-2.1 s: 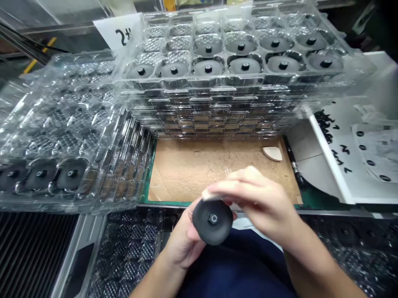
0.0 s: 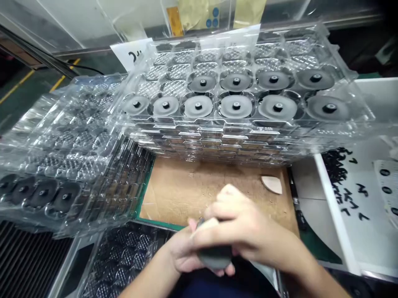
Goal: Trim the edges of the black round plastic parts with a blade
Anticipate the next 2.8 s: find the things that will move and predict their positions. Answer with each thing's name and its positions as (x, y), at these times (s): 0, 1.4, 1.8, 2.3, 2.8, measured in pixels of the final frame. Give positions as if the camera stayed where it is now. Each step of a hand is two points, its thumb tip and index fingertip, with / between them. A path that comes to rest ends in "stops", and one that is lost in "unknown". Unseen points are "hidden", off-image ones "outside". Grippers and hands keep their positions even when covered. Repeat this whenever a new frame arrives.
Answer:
black round plastic part: (215, 248) outside outside outside outside
white wedge-shaped pad: (207, 225) (236, 202) stops
left hand: (194, 215)/(233, 229) outside/(186, 279) outside/(200, 283) outside/(212, 287) outside
right hand: (211, 222)/(197, 228) outside outside outside outside

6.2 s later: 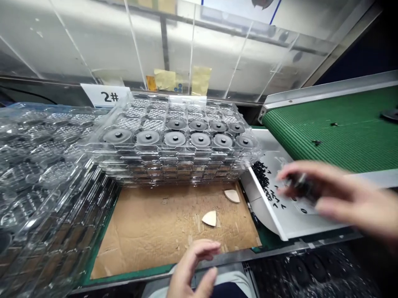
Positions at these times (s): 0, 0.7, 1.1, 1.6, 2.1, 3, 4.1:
black round plastic part: (303, 186) (182, 265) (139, 259) (133, 269) (149, 278) (187, 234) (173, 220)
white wedge-shaped pad: (210, 219) (210, 219) (211, 221) (201, 231) (158, 289) (204, 237) (185, 238)
left hand: (213, 271)/(215, 248) (190, 288)/(184, 243) (133, 269)/(150, 238) (127, 270)/(143, 244) (161, 278)/(167, 247) (176, 240)/(182, 219) (172, 236)/(170, 213)
right hand: (306, 196)/(282, 169) (205, 237)/(200, 234) (210, 219)/(213, 216) (198, 230)/(200, 224) (147, 293)/(131, 296) (206, 235)/(197, 227) (189, 239)/(178, 233)

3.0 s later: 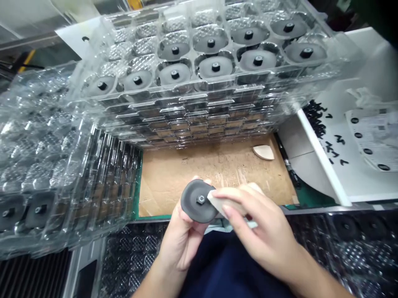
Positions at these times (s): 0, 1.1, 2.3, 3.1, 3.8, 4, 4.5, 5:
black round plastic part: (200, 200) (185, 188) (179, 237) (187, 280) outside outside (187, 252) (184, 217)
white wedge-shaped pad: (224, 203) (200, 200) (209, 230) (194, 239) (189, 275) (193, 266) (221, 223) (216, 207)
left hand: (188, 206)/(197, 180) (183, 201)/(182, 175) (165, 240)/(188, 204) (165, 272)/(212, 264) (212, 276)/outside (207, 275)/outside (169, 250)/(203, 227) (175, 227)/(185, 202)
right hand: (227, 201)/(213, 192) (206, 203)/(193, 196) (212, 231)/(193, 228) (206, 267)/(186, 263) (215, 278)/outside (216, 267)/(185, 291) (222, 232)/(209, 229) (211, 210)/(207, 198)

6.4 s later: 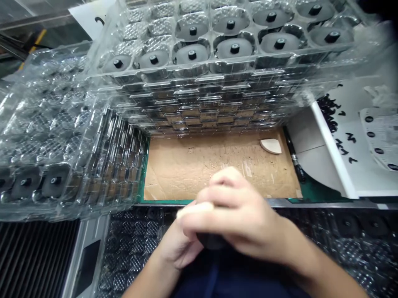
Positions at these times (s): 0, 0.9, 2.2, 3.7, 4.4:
black round plastic part: (211, 236) (198, 197) (211, 214) hidden (196, 194)
white wedge-shaped pad: (195, 209) (207, 213) (196, 203) (175, 202) (200, 183)
left hand: (211, 220)/(216, 202) (202, 198)/(202, 179) (210, 210)/(216, 186) unknown
right hand: (206, 213)/(185, 222) (196, 202)/(182, 204) (219, 201)/(198, 207) (202, 201)/(184, 202) (211, 187)/(197, 180)

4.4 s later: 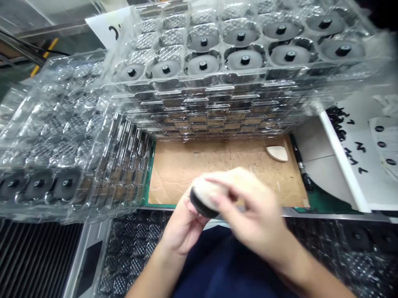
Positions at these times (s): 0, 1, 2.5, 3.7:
black round plastic part: (204, 201) (210, 228) (144, 224) (175, 249)
white wedge-shaped pad: (208, 190) (195, 217) (223, 187) (223, 187)
left hand: (196, 197)/(204, 177) (215, 217)/(223, 202) (170, 234)/(98, 213) (188, 283)/(175, 202)
right hand: (221, 196)/(207, 188) (221, 206)/(200, 211) (161, 229)/(150, 232) (182, 261)/(187, 259)

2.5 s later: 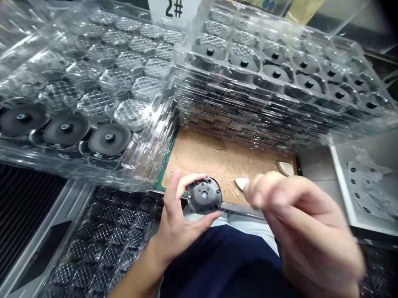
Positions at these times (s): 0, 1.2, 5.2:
black round plastic part: (205, 195) (226, 222) (123, 105)
left hand: (214, 212)/(176, 171) (249, 256)/(231, 182) unknown
right hand: (252, 197)/(246, 197) (250, 234)/(252, 233) unknown

